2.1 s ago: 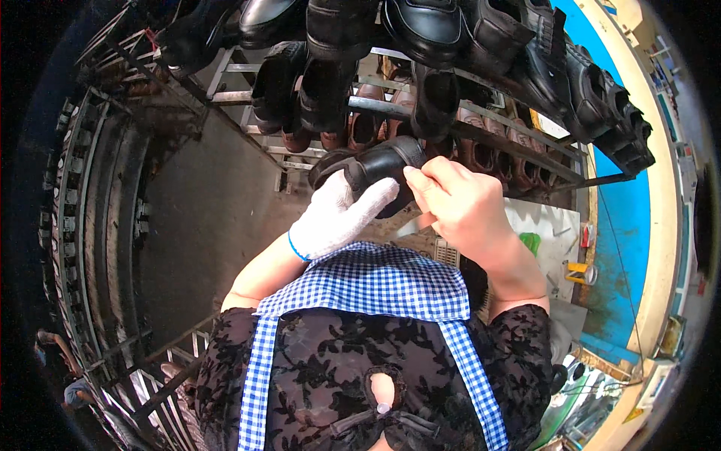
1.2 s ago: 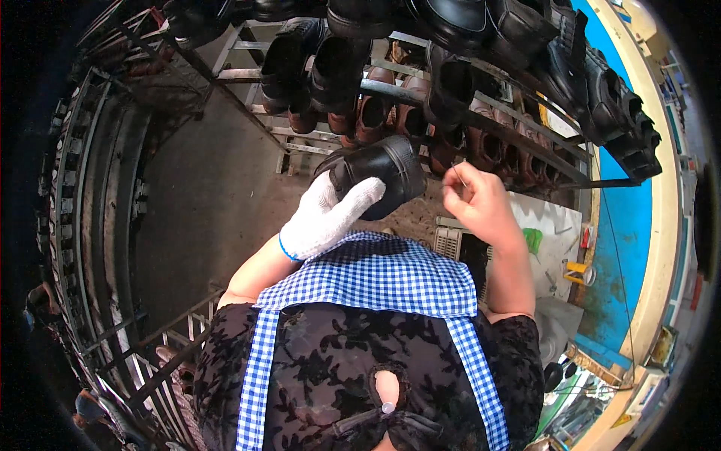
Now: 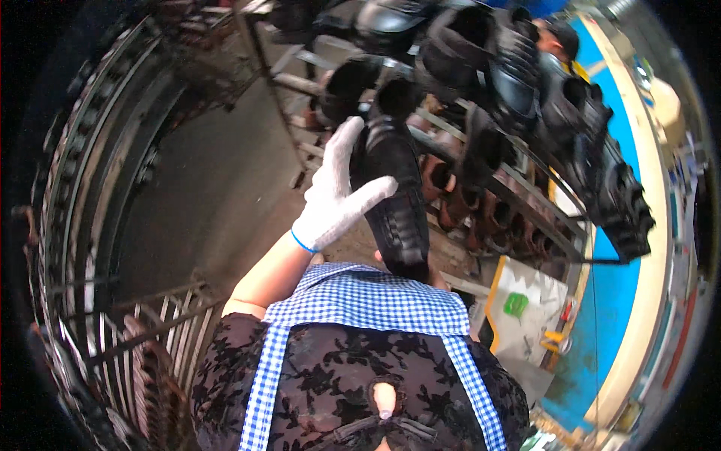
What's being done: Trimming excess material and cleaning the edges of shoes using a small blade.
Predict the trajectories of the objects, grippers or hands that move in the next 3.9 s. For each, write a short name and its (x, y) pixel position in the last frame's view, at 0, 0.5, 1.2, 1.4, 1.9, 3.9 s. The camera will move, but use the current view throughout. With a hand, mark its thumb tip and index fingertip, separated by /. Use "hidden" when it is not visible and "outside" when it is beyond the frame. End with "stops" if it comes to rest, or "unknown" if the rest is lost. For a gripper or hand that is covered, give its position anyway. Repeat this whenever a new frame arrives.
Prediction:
black leather shoe: (393, 194) (468, 141) (452, 133) stops
black leather shoe: (481, 149) (481, 149) (476, 190) (459, 225) (450, 236) (497, 161)
left hand: (391, 185)/(366, 130) (432, 155)/(447, 133) (460, 246)/(465, 227) (456, 206)/(438, 150) (457, 230)/(455, 175) (311, 145)/(310, 147)
right hand: (412, 229)/(383, 231) (444, 174)/(421, 179) (469, 236)/(438, 222) (465, 256)/(433, 243) (452, 247)/(426, 239) (384, 232)/(384, 221)

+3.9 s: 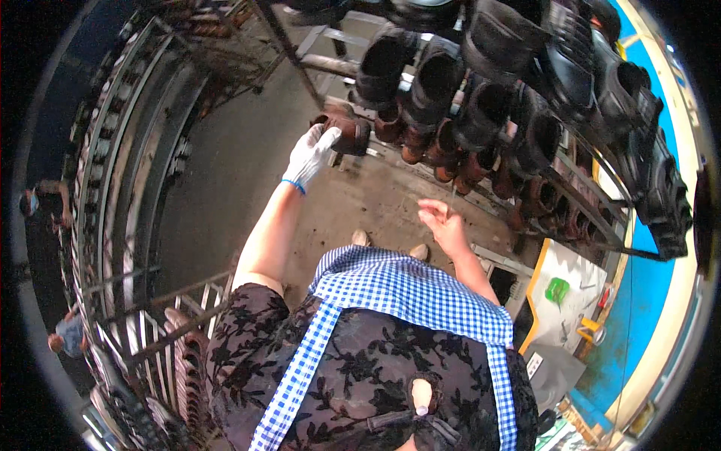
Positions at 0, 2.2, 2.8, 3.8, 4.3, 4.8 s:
brown leather shoe: (344, 131) (359, 167) (345, 98) stops
brown leather shoe: (389, 122) (389, 122) (389, 122) (375, 177) (393, 206) (400, 205)
small metal blade: hidden (396, 193) (434, 228) (427, 187) hidden hidden
left hand: (334, 128)/(334, 130) (365, 201)/(339, 181) (331, 102)/(330, 90) (394, 245)/(397, 230) (361, 197)/(334, 162) (374, 183)/(346, 159)
right hand: (420, 215)/(419, 202) (385, 192)/(374, 204) (420, 223)/(407, 225) (425, 204)/(405, 206) (425, 210)/(395, 206) (414, 250)/(409, 228)

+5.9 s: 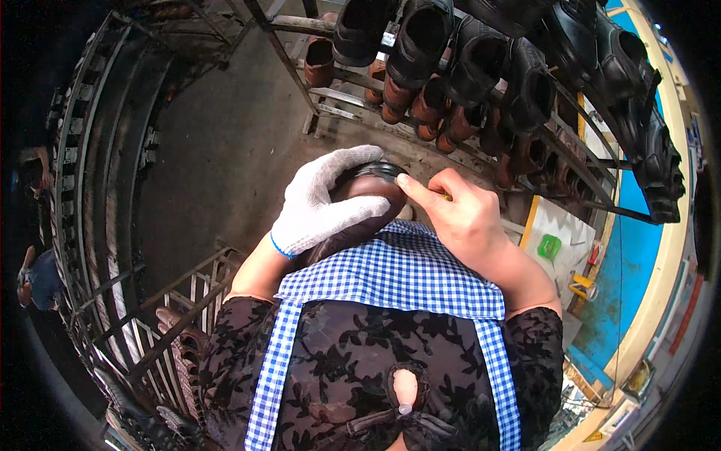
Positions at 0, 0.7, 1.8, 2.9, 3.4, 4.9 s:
brown leather shoe: (358, 209) (367, 202) (377, 202) (377, 201) (348, 189) (171, 315)
brown leather shoe: (399, 92) (399, 92) (399, 92) (399, 92) (399, 92) (395, 61)
small metal blade: (397, 180) (414, 184) (421, 188) (424, 188) hidden hidden
left hand: (385, 209)/(375, 156) (388, 199)/(371, 152) (394, 209)/(370, 147) (398, 211)/(372, 150) (360, 168)/(341, 128) (151, 322)/(164, 334)
right hand: (431, 203)/(403, 181) (442, 204)/(427, 181) (453, 206)/(435, 187) (453, 212)/(435, 193) (411, 198)/(411, 162) (412, 81)/(411, 78)

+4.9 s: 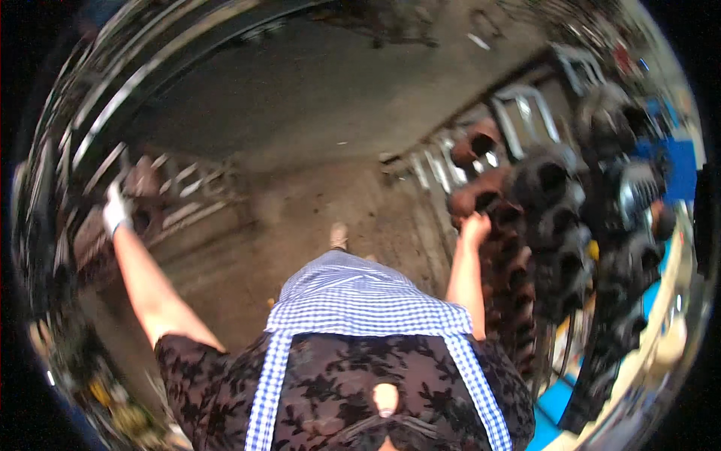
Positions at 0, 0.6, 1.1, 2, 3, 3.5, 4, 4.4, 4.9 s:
brown leather shoe: (143, 194) (134, 161) (205, 76) hidden hidden hidden hidden hidden hidden
brown leather shoe: (478, 193) (487, 172) (472, 162) hidden hidden hidden hidden hidden hidden
small metal blade: hidden hidden hidden hidden hidden hidden (516, 193) (518, 178) hidden
metal shoe rack: (535, 237) (535, 237) (535, 237) (494, 228) (421, 216) (396, 178) (385, 134) (395, 133) (371, 158)
left hand: (124, 182)/(122, 200) (111, 115)/(110, 138) (424, 109)/(433, 127) (439, 116)/(459, 117) (309, 106)/(323, 98) (262, 95)/(274, 86) (232, 74)/(244, 63) (213, 92)/(226, 70) (201, 89)/(211, 75)
right hand: (472, 213)/(473, 210) (486, 201)/(484, 204) (491, 338)/(476, 336) (530, 362)/(521, 347) (520, 315)/(511, 305) (508, 273)/(491, 262) (508, 190)/(487, 186) (518, 166)/(501, 158) (529, 153)/(512, 146)

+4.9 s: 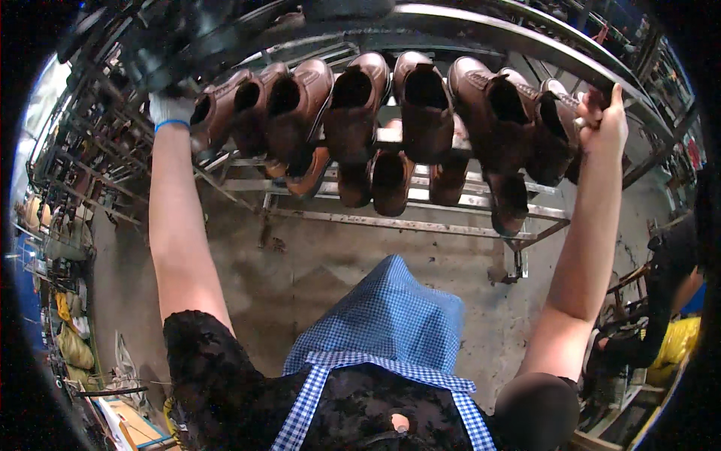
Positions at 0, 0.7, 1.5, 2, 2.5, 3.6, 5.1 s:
brown leather shoe: (296, 107) (247, 119) (367, 338) (375, 317) (399, 322) (371, 349) (367, 292)
small metal blade: hidden hidden (441, 345) (403, 337) (460, 326) (476, 342) (438, 321)
metal shoe rack: (389, 133) (408, 196) stops
left hand: (163, 69)/(178, 58) (266, 143)/(250, 119) (369, 316)/(388, 309) (399, 325)/(396, 303) (390, 314)/(404, 294) (394, 327)/(404, 284) (334, 291)/(323, 270)
right hand: (619, 92)/(596, 89) (452, 271)/(446, 266) (397, 350)/(411, 315) (427, 322)/(422, 312) (427, 324)/(440, 299) (441, 333)/(440, 324) (394, 330)/(423, 293)

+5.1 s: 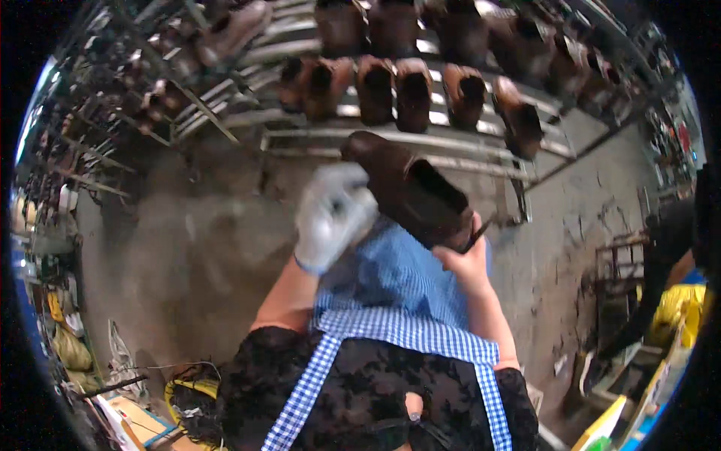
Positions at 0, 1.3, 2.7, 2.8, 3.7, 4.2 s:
brown leather shoe: (415, 192) (241, 40) stops
brown leather shoe: (340, 25) (331, 17) (431, 242) (432, 244) (464, 234) (448, 206)
small metal blade: (478, 235) (432, 229) (497, 262) (501, 263) (520, 261) (506, 228)
left hand: (367, 205)/(354, 179) (345, 32)/(322, 14) (295, 128)/(268, 117) (291, 130)/(268, 115) (266, 154)/(250, 140) (258, 169)/(247, 152)
right hand: (433, 250)/(457, 207) (443, 245)/(436, 207) (460, 258)/(489, 231) (464, 262)/(491, 235) (492, 249)/(509, 236) (462, 224)/(497, 203)

